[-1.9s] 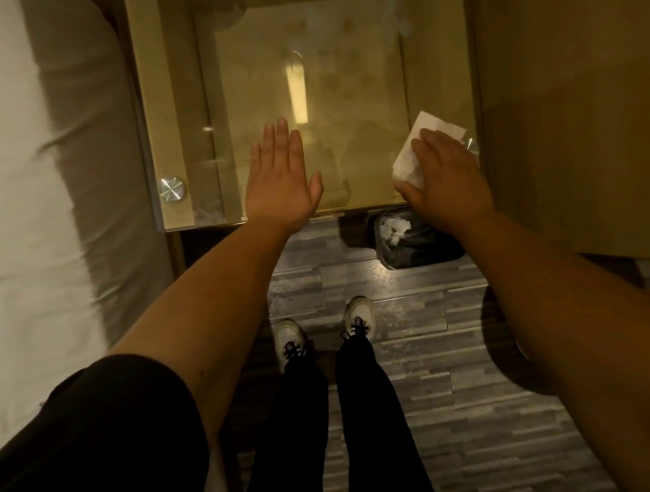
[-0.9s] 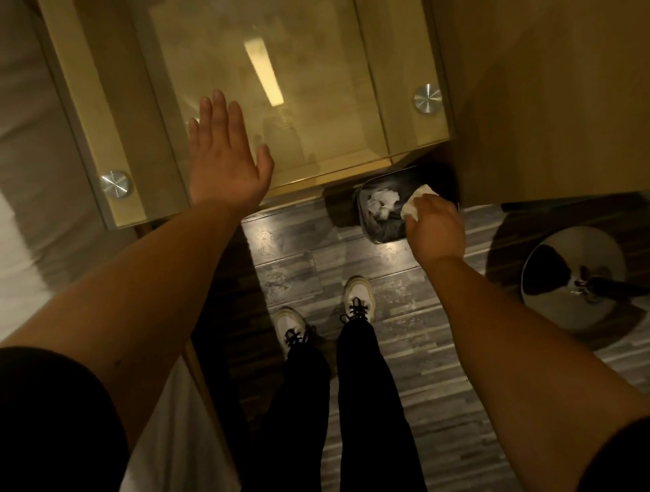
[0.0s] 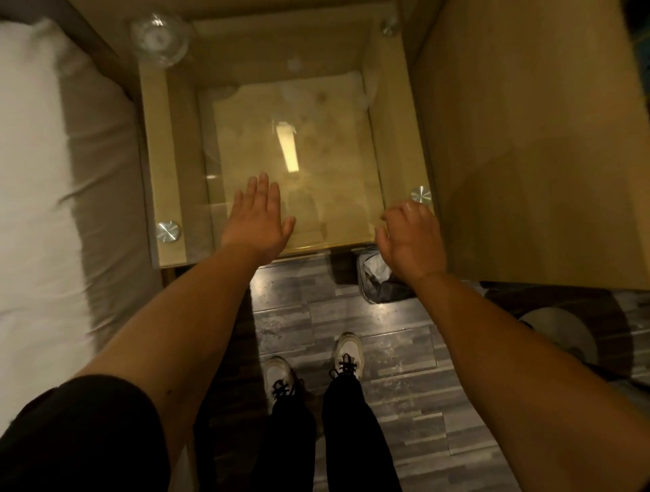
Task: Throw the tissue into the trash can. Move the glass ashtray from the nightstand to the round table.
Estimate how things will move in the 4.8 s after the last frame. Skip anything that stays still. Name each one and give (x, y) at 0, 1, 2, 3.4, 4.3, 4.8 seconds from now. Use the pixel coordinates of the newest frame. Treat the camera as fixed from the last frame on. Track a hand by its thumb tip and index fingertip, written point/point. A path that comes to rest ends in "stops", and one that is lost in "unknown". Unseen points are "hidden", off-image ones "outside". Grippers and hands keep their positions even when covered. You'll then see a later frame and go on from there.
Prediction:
clear glass ashtray: (159, 40) (159, 40) (160, 35) outside outside outside
left hand: (291, 213)/(271, 181) (149, 109)/(87, 59) (162, 55)/(126, 6) outside outside outside
right hand: (381, 227)/(386, 219) (184, 85)/(204, 14) (167, 63)/(177, 2) outside outside outside

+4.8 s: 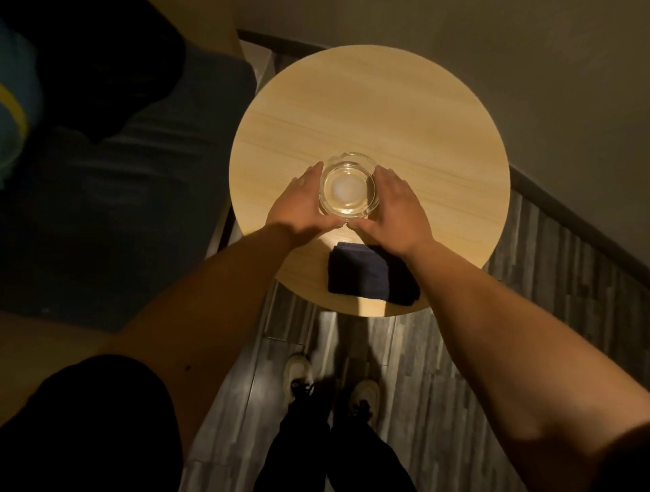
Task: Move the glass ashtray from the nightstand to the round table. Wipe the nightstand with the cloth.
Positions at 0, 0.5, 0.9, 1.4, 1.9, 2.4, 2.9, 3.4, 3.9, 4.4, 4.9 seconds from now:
dark blue folded cloth: (372, 273) (372, 273) (374, 269) (373, 308) (286, 362) outside outside outside outside outside outside
left hand: (346, 220)/(328, 165) (323, 233)/(301, 191) (319, 252)/(302, 217) (319, 251)/(301, 215) (222, 354)/(191, 319) outside outside outside outside outside outside
right hand: (350, 221)/(376, 168) (368, 250)/(378, 213) (345, 312)/(355, 259) (376, 327)/(358, 297) (310, 371)/(277, 363) outside outside outside outside outside outside

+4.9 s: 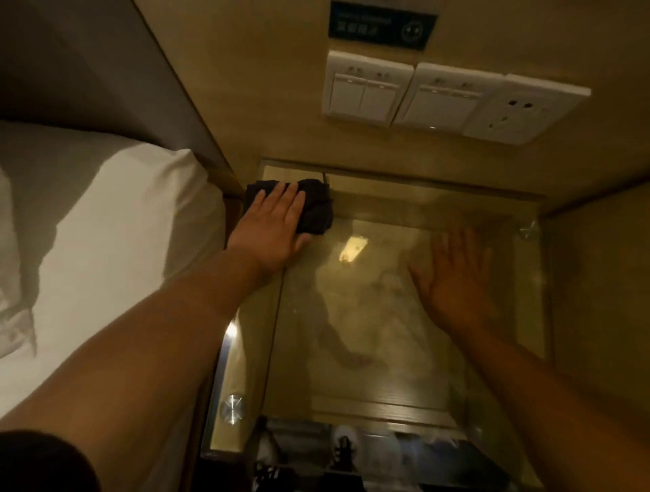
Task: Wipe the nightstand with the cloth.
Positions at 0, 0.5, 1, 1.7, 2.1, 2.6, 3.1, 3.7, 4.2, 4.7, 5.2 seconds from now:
dark blue folded cloth: (290, 206) (294, 204) (291, 173) (286, 191) (245, 423) (249, 391) (343, 184) (321, 422) outside (410, 179) (399, 304)
left hand: (308, 232)/(300, 190) (281, 220)/(295, 190) (285, 180)/(271, 173) (286, 209)/(301, 180) (247, 476)/(269, 423) (224, 370)/(242, 368) (352, 202)/(361, 172) (329, 465)/(344, 418) outside (415, 194)/(417, 175) (409, 331)/(418, 295)
right hand: (412, 261)/(435, 234) (419, 290)/(439, 257) (419, 291)/(438, 258) (420, 291)/(436, 261) (422, 292)/(438, 261) (421, 293)/(438, 261) (422, 292)/(437, 260) (423, 294)/(438, 262) (433, 289)/(451, 258) (465, 309)/(485, 280) (468, 310)/(488, 279)

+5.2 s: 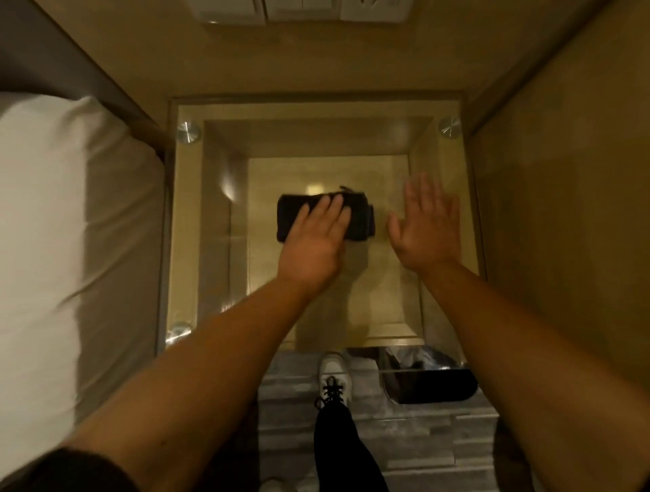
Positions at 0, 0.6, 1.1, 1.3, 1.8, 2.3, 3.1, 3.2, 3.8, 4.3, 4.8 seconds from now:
dark blue folded cloth: (325, 216) (330, 376) (343, 225) (393, 83) (396, 182) (380, 332) (448, 84) (453, 103) (451, 214) (440, 330) (431, 350)
left hand: (339, 241)/(344, 206) (341, 410)/(349, 367) (330, 208)/(346, 212) (399, 101)/(398, 88) (405, 207)/(416, 176) (382, 378)/(396, 334) (451, 98)/(450, 88) (463, 115)/(464, 100) (462, 239)/(471, 209) (447, 361)/(467, 324) (433, 379)/(452, 340)
right hand: (394, 212)/(412, 181) (407, 235)/(425, 204) (422, 258)/(440, 228) (422, 259)/(440, 227) (434, 266)/(447, 233) (443, 289)/(451, 252) (443, 289)/(449, 258) (441, 290)/(448, 257) (480, 322)/(475, 295) (500, 389)/(521, 351) (444, 389)/(460, 347)

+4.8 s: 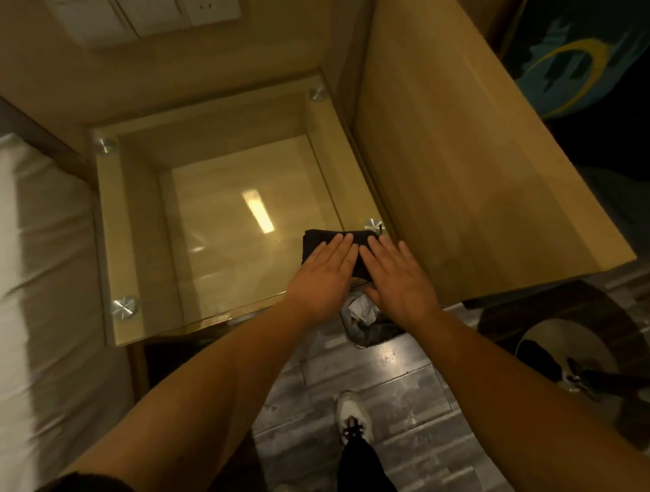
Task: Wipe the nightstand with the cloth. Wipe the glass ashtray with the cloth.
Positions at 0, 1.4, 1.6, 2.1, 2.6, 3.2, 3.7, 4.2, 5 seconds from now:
dark blue folded cloth: (343, 255) outside outside outside outside outside outside outside outside
left hand: (351, 277)/(354, 239) outside outside outside outside outside outside outside outside
right hand: (365, 285)/(366, 245) outside outside outside outside outside outside outside outside

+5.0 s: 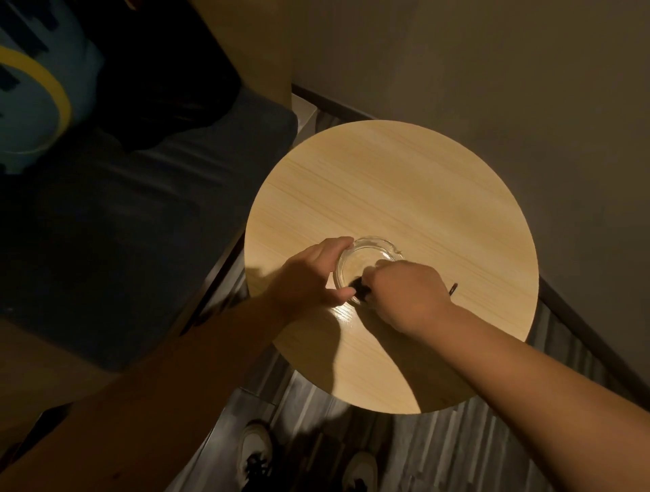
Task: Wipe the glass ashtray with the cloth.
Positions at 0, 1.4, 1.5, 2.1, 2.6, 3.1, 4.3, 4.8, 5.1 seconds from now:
dark blue folded cloth: (366, 290) (377, 300) (369, 302) (381, 304) (368, 300) (378, 302) (372, 309) (374, 295) (368, 307)
left hand: (348, 286)/(345, 239) (347, 294)/(343, 254) stops
right hand: (368, 283)/(367, 283) (380, 301)/(373, 296) (364, 287)/(358, 283) (375, 301)/(370, 292) (366, 286)/(360, 278) (379, 291)/(377, 284) (369, 300)/(369, 294) (360, 277)/(360, 270) (360, 307)/(362, 291)

